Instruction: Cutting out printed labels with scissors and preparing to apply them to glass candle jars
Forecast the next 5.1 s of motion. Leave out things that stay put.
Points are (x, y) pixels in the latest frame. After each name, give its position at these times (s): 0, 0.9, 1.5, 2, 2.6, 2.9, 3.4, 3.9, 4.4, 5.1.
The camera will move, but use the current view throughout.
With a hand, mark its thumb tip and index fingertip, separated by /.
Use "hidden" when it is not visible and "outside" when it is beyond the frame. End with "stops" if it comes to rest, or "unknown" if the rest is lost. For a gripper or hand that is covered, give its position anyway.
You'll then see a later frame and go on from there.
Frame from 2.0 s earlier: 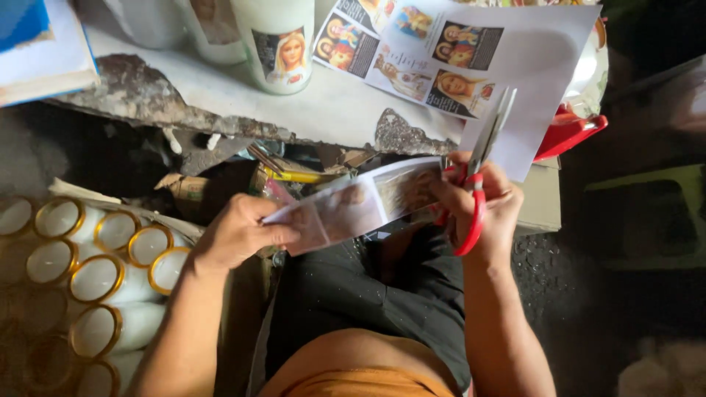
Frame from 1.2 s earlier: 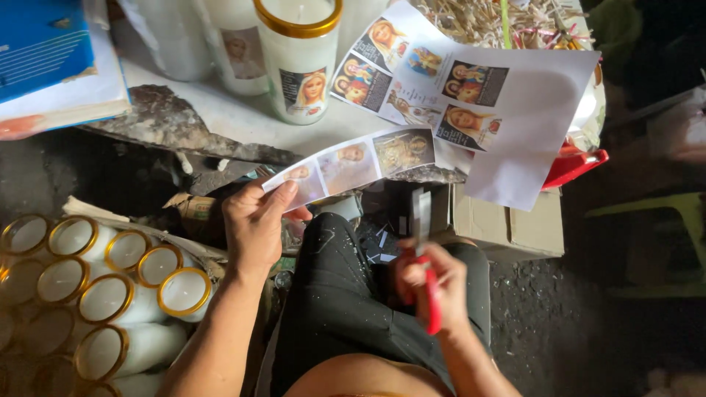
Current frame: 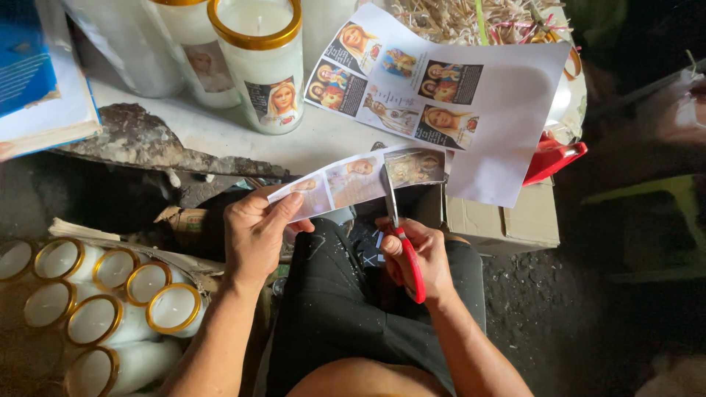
red-handled scissors: (400, 235) (396, 206) (390, 247) (390, 244) (393, 235) (395, 234) (402, 233) (404, 219) (373, 277) (359, 283)
strip of printed labels: (355, 181) (343, 169) (313, 187) (314, 190) (324, 195) (327, 197) (319, 213) (314, 225) (264, 199) (264, 193)
left hand: (300, 192)/(303, 186) (299, 181)/(302, 180) (282, 196)/(286, 194) (285, 196)/(289, 190) (299, 200)/(303, 200) (301, 200)/(306, 208) (294, 213)/(298, 219) (305, 238)/(305, 239) (306, 220)/(307, 219) (309, 214)/(309, 228)
right hand: (379, 236)/(377, 236) (375, 206)/(376, 221) (370, 251)/(368, 261) (372, 246)/(366, 250) (374, 237)/(374, 251) (374, 236)/(375, 249) (377, 236)/(379, 237) (367, 241)/(376, 215) (354, 289)/(355, 277) (345, 298)/(348, 304)

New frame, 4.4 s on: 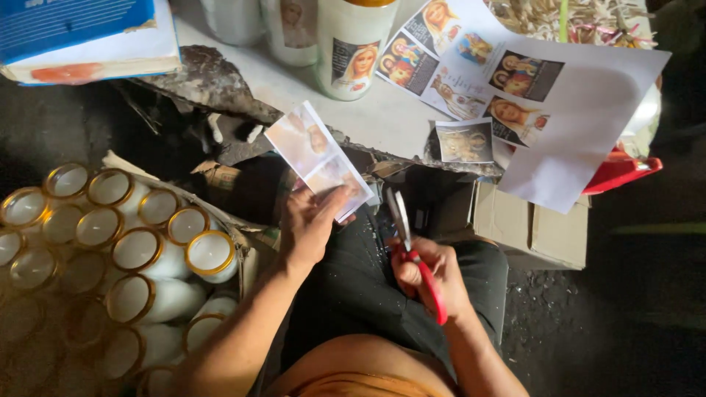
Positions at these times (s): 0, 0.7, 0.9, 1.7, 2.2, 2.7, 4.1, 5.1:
red-handled scissors: (413, 255) (398, 258) (401, 255) (405, 253) (408, 251) (407, 250) (409, 247) (414, 243)
strip of printed labels: (319, 161) (323, 154) (335, 161) (346, 163) (361, 180) (367, 188) (380, 217) (386, 232)
left hand: (356, 189)/(355, 189) (364, 182)/(360, 196) (375, 188)/(371, 210) (383, 200)/(380, 211) (385, 207)/(378, 220) (384, 197)/(383, 210) (381, 208)/(380, 224) (383, 224)/(367, 251)
right hand: (393, 262)/(393, 253) (384, 269)/(382, 276) (388, 264)/(384, 273) (383, 266)/(388, 266) (384, 265)/(392, 265) (385, 264)/(393, 264) (386, 260)/(390, 254) (392, 255)/(395, 252)

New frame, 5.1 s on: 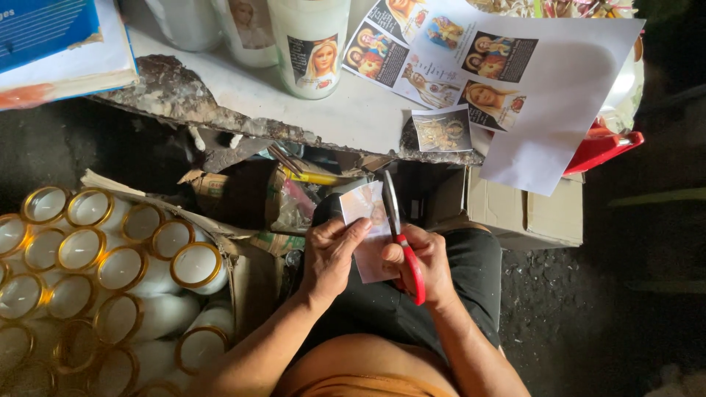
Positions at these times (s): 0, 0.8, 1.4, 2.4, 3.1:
red-handled scissors: (402, 239) (433, 225) (399, 202) (400, 198) (401, 185)
strip of printed labels: (371, 232) (343, 137) (381, 130) (362, 133) (358, 134)
left hand: (367, 223)/(353, 252) (319, 149)/(325, 159) (361, 139)/(363, 141) stops
right hand: (379, 254)/(383, 250) (405, 225)/(408, 206) (379, 209)/(373, 203) (380, 203)/(380, 210) (381, 186)/(383, 203)

